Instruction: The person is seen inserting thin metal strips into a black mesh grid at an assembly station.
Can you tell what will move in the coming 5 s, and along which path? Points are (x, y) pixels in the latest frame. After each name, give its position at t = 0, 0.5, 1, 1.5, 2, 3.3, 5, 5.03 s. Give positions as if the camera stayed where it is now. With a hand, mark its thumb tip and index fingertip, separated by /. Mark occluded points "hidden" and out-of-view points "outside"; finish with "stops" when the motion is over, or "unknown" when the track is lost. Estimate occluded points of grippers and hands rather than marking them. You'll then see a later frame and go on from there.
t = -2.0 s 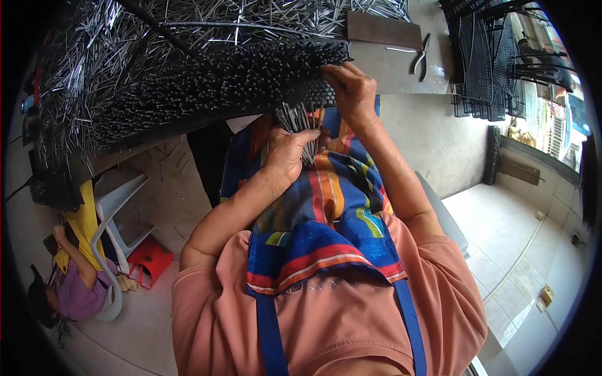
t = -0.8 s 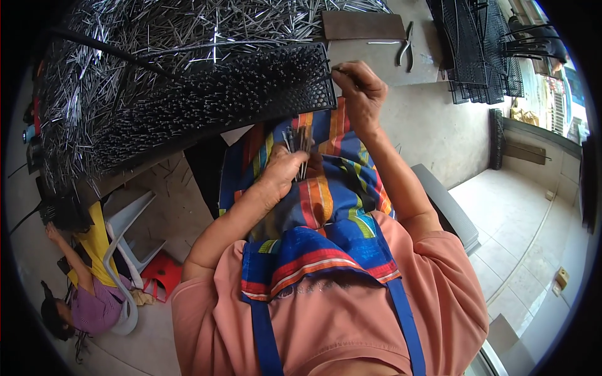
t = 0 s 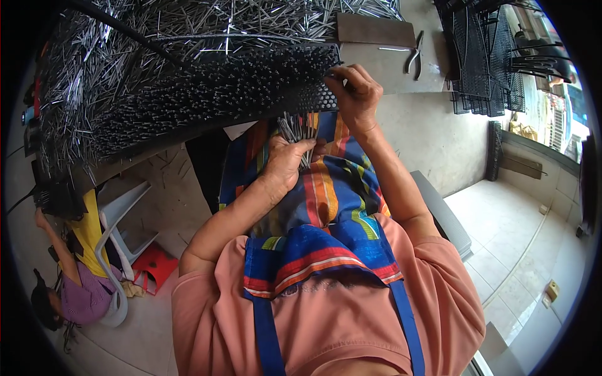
bundle of thin metal strips: (297, 132) (307, 124) (305, 125) (310, 122) (308, 133) (288, 144) (288, 148) (289, 149)
left hand: (315, 140)/(316, 133) (327, 129)/(326, 116) (325, 132)/(328, 126) (329, 132)/(331, 120) (322, 142)/(325, 135) (302, 147)/(306, 142) (301, 150)/(305, 154) (303, 152)/(307, 155)
right hand: (332, 78)/(333, 73) (326, 109)/(328, 108) (353, 63)/(358, 63) (338, 100)/(340, 98) (361, 75)/(363, 73) (322, 90)/(324, 91) (327, 78)/(329, 75) (326, 79)/(328, 75)

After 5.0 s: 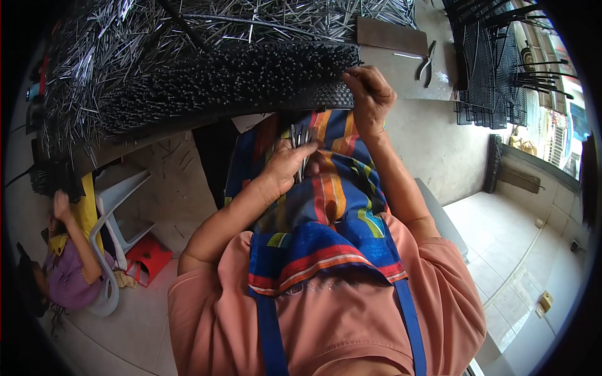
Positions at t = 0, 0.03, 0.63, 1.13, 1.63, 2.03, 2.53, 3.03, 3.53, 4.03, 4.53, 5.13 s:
bundle of thin metal strips: (302, 141) (303, 143) (299, 135) (303, 130) (302, 121) (310, 136) (310, 131) (307, 126) (309, 128) (313, 133) (314, 126) (315, 125)
left hand: (316, 144)/(319, 149) (317, 146)/(321, 150) (314, 142)/(317, 139) (323, 134)/(323, 127) (328, 128)/(327, 115) (322, 139)/(324, 134) (321, 138)/(324, 132) (320, 129)/(325, 125) (317, 132)/(321, 131) (324, 139)/(329, 133) (326, 132)/(330, 124) (326, 129)/(328, 121)
right hand: (348, 76)/(350, 73) (347, 76)/(349, 73) (340, 85)/(342, 79) (336, 80)/(338, 74) (330, 103)/(330, 99) (362, 88)/(364, 86) (352, 79)/(354, 76) (336, 88)/(340, 84) (362, 99)/(361, 103) (364, 83)/(367, 81) (350, 80)/(355, 76) (356, 78)/(356, 71)

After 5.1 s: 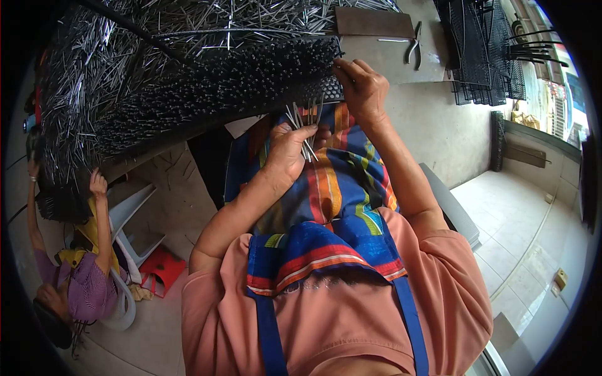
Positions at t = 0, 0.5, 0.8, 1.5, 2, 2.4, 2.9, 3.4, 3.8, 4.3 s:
bundle of thin metal strips: (304, 122) (307, 124) (291, 135) (287, 128) (289, 122) (285, 126) (294, 126) (293, 121) (305, 130) (307, 129)
left hand: (315, 125)/(316, 116) (320, 127)/(323, 117) (302, 133)/(307, 131) (297, 132)/(300, 120) (298, 127)/(301, 115) (292, 127)/(297, 125) (300, 132)/(306, 122) (298, 128)/(302, 119) (310, 129)/(318, 126) (311, 131)/(320, 128)
right hand: (339, 69)/(339, 62) (326, 107)/(326, 109) (331, 85)/(333, 84) (302, 81)/(300, 74) (302, 92)/(300, 85) (323, 77)/(325, 74) (314, 79)/(315, 73) (312, 83)/(312, 77) (311, 109)/(312, 109) (316, 110)/(316, 111)

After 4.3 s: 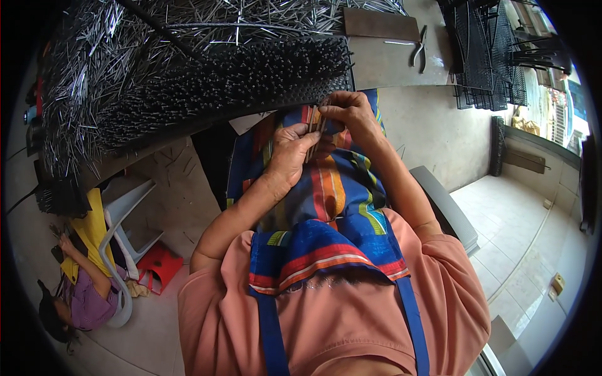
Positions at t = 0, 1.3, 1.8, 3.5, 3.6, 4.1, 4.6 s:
thick bundle of thin metal strips: hidden hidden hidden hidden hidden (83, 80) (49, 89)
left hand: (317, 129)/(326, 126) (335, 120)/(339, 114) (326, 126)/(329, 121) (92, 82)/(85, 73) (93, 82)/(86, 73) (90, 82)/(87, 78) (60, 77)/(57, 83)
right hand: (323, 109)/(322, 110) (349, 94)/(351, 95) (362, 78)/(360, 71) (334, 134)/(341, 133) (334, 134)/(341, 133) (328, 135)/(335, 133) (328, 136)/(331, 133)

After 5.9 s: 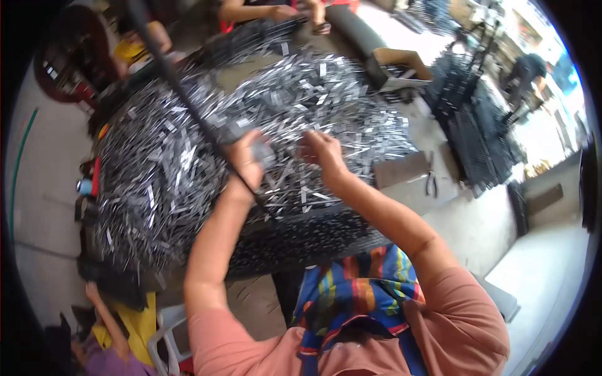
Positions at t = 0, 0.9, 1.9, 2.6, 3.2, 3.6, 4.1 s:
thick bundle of thin metal strips: (246, 143) (369, 293) (348, 272) (344, 283) (344, 273) stops
left hand: (259, 137)/(259, 135) (373, 308)/(382, 294) (363, 285)/(358, 266) (356, 294)/(357, 287) (358, 282)/(355, 270) stops
right hand: (310, 131)/(304, 136) (366, 277)/(353, 278) (363, 264)/(363, 266) (377, 235)/(376, 233) (360, 236)/(360, 233) (365, 263)/(367, 263) (378, 244)/(377, 245)

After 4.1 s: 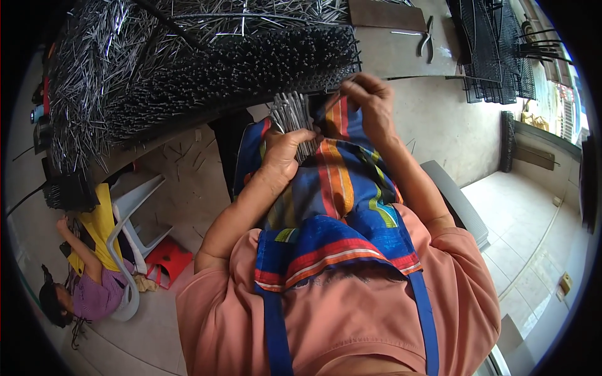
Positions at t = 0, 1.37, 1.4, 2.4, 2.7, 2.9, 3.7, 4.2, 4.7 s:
thick bundle of thin metal strips: (293, 118) (300, 118) (302, 119) (313, 114) (322, 118) (312, 118) (321, 117) (315, 117) (307, 120)
left hand: (315, 133)/(311, 116) (322, 134)/(320, 118) (321, 134)/(319, 119) (331, 133)/(329, 119) (339, 134)/(338, 118) (332, 134)/(331, 122) (334, 135)/(335, 125) (332, 134)/(333, 120) (328, 136)/(325, 120)
right hand: (345, 85)/(343, 86) (349, 92)/(349, 97) (356, 86)/(356, 90) (358, 66)/(359, 61) (339, 116)/(341, 116) (355, 100)/(356, 105) (365, 67)/(365, 63) (363, 59)/(363, 53) (349, 98)/(349, 100)

